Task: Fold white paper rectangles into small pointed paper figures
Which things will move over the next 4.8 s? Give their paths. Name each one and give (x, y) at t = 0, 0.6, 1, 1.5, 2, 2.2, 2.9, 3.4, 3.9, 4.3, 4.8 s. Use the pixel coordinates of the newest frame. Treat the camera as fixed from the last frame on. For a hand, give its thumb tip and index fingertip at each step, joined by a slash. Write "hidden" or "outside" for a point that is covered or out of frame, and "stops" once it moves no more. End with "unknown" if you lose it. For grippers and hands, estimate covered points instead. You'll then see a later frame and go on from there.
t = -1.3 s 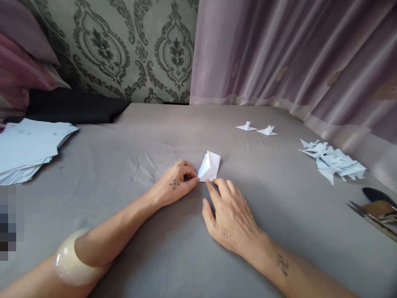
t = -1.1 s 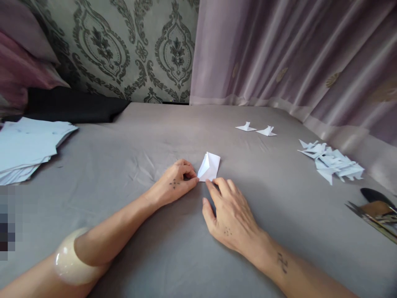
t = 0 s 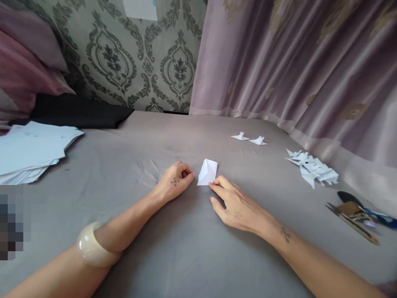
partly folded white paper figure: (208, 173) (210, 175) (208, 171) (203, 173) (198, 172) (197, 172) (196, 177) (196, 176) (196, 174) stops
left hand: (194, 175)/(193, 178) (193, 178)/(195, 179) (190, 180)/(200, 172) (200, 184)/(204, 185) (202, 189)/(207, 186) (200, 188)/(209, 182) (200, 195)/(200, 201) (203, 191)/(200, 198) (205, 187)/(201, 194) (205, 185)/(201, 191) (205, 184)/(200, 190)
right hand: (216, 199)/(207, 190) (225, 189)/(208, 175) (226, 184)/(219, 185) (225, 181)/(212, 178) (223, 194)/(212, 194) (222, 194)/(213, 193) (224, 196)/(214, 196) (224, 194)/(217, 195) (218, 193)/(212, 194) (216, 191)/(215, 195) (220, 192)/(210, 189)

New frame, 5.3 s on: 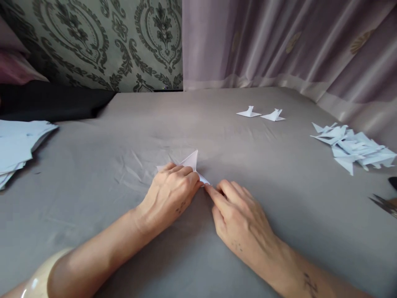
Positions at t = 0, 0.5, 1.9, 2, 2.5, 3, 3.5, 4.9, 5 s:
partly folded white paper figure: (189, 166) (189, 165) (190, 169) (191, 169) (191, 168) (205, 168) (205, 167) (197, 164) (197, 165)
left hand: (200, 179)/(193, 188) (201, 181)/(192, 189) (190, 180)/(186, 181) (189, 179)/(185, 182) (182, 178)/(185, 178) (194, 178)/(194, 183) (170, 177)/(185, 174) (186, 176)/(187, 182) (187, 177)/(187, 182)
right hand: (220, 200)/(205, 188) (222, 207)/(209, 194) (211, 208)/(198, 191) (209, 207)/(196, 188) (197, 204)/(189, 184) (214, 190)/(212, 185) (215, 188)/(207, 188) (211, 176)/(206, 179) (210, 176)/(205, 178)

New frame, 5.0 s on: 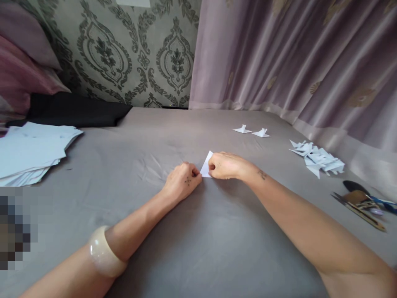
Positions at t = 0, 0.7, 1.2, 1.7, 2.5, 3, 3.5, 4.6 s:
partly folded white paper figure: (207, 166) (207, 167) (215, 166) (215, 165) (212, 165) (211, 165) (209, 165) (204, 166)
left hand: (199, 176)/(198, 181) (204, 180)/(211, 183) (212, 188)/(213, 181) (213, 192)/(213, 177) (205, 185)/(209, 182) (198, 176)/(204, 175) (192, 171)/(197, 172) (189, 169)/(195, 167)
right hand: (218, 174)/(213, 177) (218, 176)/(211, 175) (229, 167)/(223, 173) (228, 184)/(218, 175) (221, 191)/(213, 177) (217, 190)/(209, 179) (210, 190)/(206, 182) (205, 192)/(199, 177)

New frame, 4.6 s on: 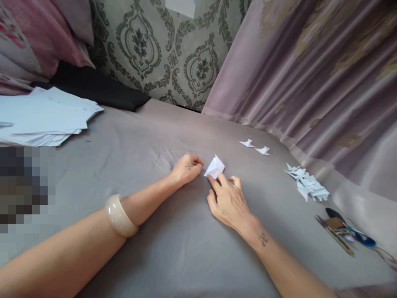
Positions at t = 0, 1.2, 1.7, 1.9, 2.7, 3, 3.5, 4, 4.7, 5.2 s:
partly folded white paper figure: (215, 167) (219, 169) (225, 171) (226, 174) (221, 171) stops
left hand: (199, 167)/(204, 167) (202, 167)/(213, 165) (211, 167)/(217, 171) (210, 171)/(220, 172) (221, 185)/(219, 187) (223, 187)/(220, 190) (227, 183)/(223, 187) (228, 181)/(224, 185) (229, 184)/(227, 186) (230, 184)/(226, 186)
right hand: (212, 190)/(207, 176) (238, 189)/(229, 183) (233, 185)/(226, 180) (240, 181)/(233, 179) (243, 187)/(233, 183) (237, 193)/(229, 193) (234, 189)/(231, 193) (239, 191)/(234, 194) (235, 188)/(232, 191) (233, 186)/(233, 190)

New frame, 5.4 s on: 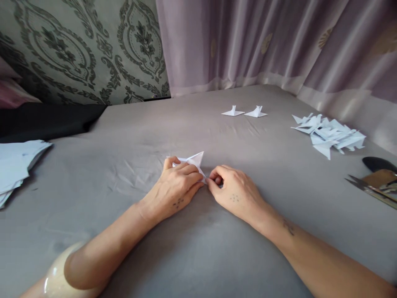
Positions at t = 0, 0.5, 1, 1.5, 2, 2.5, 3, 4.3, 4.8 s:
left hand: (203, 180)/(203, 182) (204, 177)/(203, 182) (206, 176)/(204, 183) (206, 176)/(204, 183) (204, 176)/(205, 182) (205, 177)/(205, 182) (203, 178)/(202, 184) (194, 174)/(192, 181) (191, 175)/(191, 180)
right hand: (213, 180)/(213, 183) (216, 180)/(214, 185) (237, 203)/(211, 193) (243, 213)/(212, 191) (233, 204)/(212, 193) (234, 191)/(215, 190) (227, 194)/(218, 204) (208, 196)/(203, 195) (202, 197)/(198, 185)

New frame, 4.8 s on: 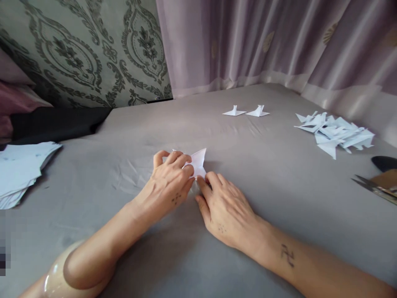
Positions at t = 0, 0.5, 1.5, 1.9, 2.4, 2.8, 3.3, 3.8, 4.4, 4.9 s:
partly folded white paper figure: (195, 163) (197, 161) (190, 169) (181, 167) (183, 169) (181, 166) (180, 167) (179, 168) (177, 170) (176, 170)
left hand: (191, 175)/(191, 179) (191, 177)/(192, 182) (179, 182)/(182, 185) (172, 187)/(176, 187) (169, 197)/(175, 190) (169, 192)/(174, 191) (171, 184)/(173, 190) (170, 183)/(169, 190) (167, 195)/(174, 193) (177, 196)/(174, 197)
right hand: (201, 196)/(198, 185) (202, 198)/(199, 187) (207, 186)/(207, 184) (192, 182)/(191, 188) (189, 185)/(191, 191) (185, 181)/(191, 190) (185, 175)/(189, 185) (186, 174)/(187, 181) stops

